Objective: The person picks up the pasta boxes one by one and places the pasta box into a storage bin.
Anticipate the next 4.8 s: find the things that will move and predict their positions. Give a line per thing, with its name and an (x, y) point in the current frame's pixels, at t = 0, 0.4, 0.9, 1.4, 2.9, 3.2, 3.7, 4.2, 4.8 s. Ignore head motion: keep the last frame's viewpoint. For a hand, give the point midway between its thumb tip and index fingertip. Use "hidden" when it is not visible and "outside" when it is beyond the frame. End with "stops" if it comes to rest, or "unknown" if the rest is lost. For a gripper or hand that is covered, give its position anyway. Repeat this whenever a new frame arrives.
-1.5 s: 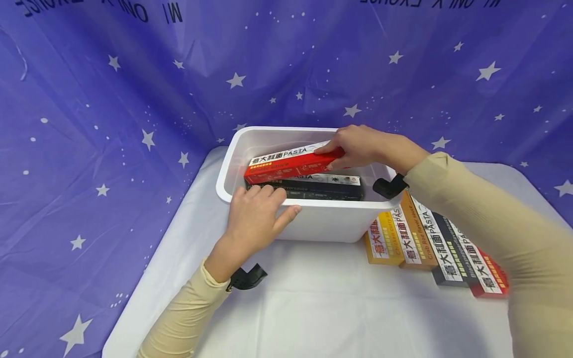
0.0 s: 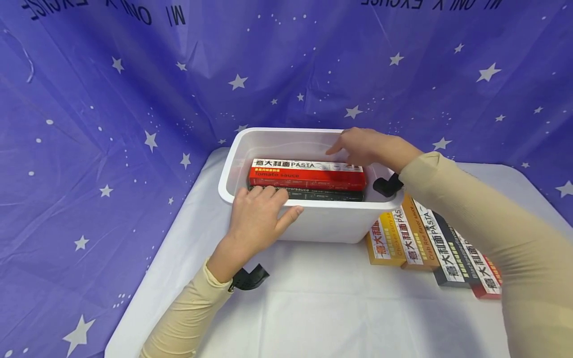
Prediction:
red pasta box: (484, 271) (484, 271) (484, 271) (484, 271) (476, 234) (479, 234) (483, 231) (484, 232) (495, 216)
right hand: (339, 158) (371, 145) (440, 172) (479, 207) (483, 249) (486, 252) (498, 254) (499, 253) (516, 243)

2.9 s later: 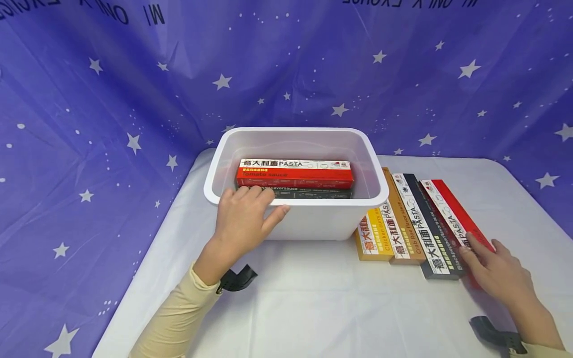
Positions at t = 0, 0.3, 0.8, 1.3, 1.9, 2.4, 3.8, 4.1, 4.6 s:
red pasta box: (458, 227) (461, 227) (465, 224) (467, 224) (477, 208) (457, 165) (300, 164) (291, 177) (289, 187)
right hand: (468, 241) (471, 245) (482, 246) (483, 245) (499, 235) (484, 182) (330, 167) (313, 178) (302, 191)

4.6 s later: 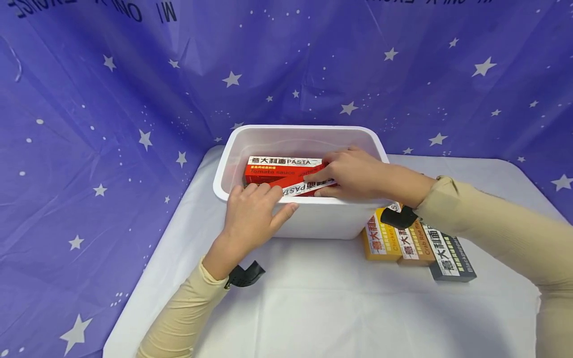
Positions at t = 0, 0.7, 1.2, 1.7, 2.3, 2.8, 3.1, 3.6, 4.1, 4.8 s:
black pasta box: (445, 249) (445, 249) (445, 249) (445, 249) (445, 249) (445, 249) (445, 249) (445, 249) (434, 224) (436, 224)
right hand: (310, 190) (311, 193) (316, 195) (318, 194) (315, 197) (346, 175) (398, 173) (444, 218) (444, 237) (438, 243)

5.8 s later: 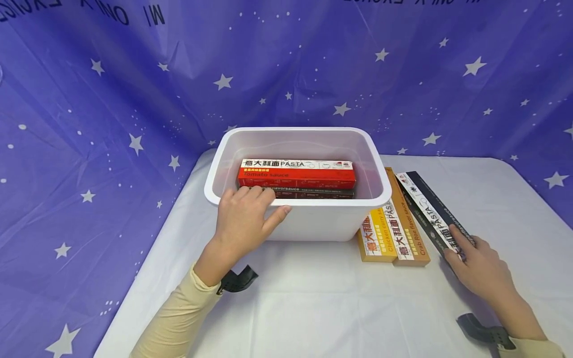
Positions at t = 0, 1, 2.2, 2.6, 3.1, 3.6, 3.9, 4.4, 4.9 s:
black pasta box: (436, 217) (435, 217) (444, 171) (415, 147) (346, 154) (308, 171) (300, 176) (296, 184) (294, 187)
right hand: (450, 236) (448, 236) (473, 187) (449, 163) (385, 168) (346, 176) (335, 180) (319, 190) (315, 194)

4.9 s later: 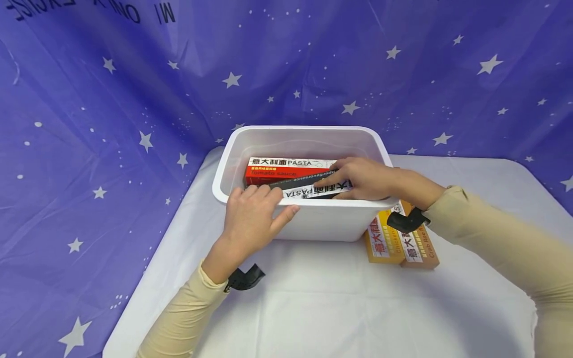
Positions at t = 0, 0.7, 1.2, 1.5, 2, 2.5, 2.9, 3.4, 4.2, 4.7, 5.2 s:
brown pasta box: (415, 242) (415, 242) (415, 242) (415, 242) (415, 242) (415, 242) (415, 242) (415, 242) (409, 215) (412, 214) (420, 210)
right hand: (322, 194) (325, 196) (325, 195) (326, 192) (344, 164) (427, 175) (429, 208) (419, 225) (408, 235) (415, 233) (428, 231)

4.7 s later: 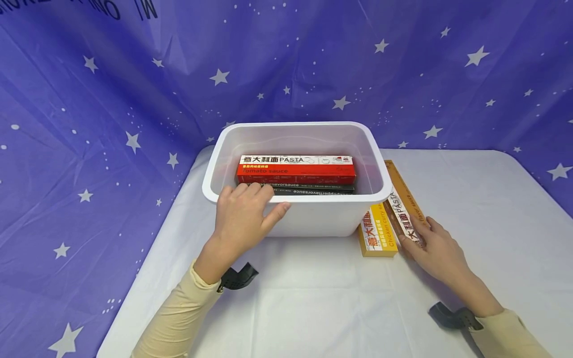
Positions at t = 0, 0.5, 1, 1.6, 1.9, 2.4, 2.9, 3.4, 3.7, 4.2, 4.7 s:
brown pasta box: (403, 208) (411, 203) (412, 204) (412, 204) (412, 204) (413, 200) (428, 169) (408, 134) (380, 130) (328, 150) (299, 168)
right hand: (407, 227) (420, 225) (415, 223) (416, 223) (416, 223) (421, 220) (445, 191) (438, 156) (411, 150) (364, 163) (331, 172)

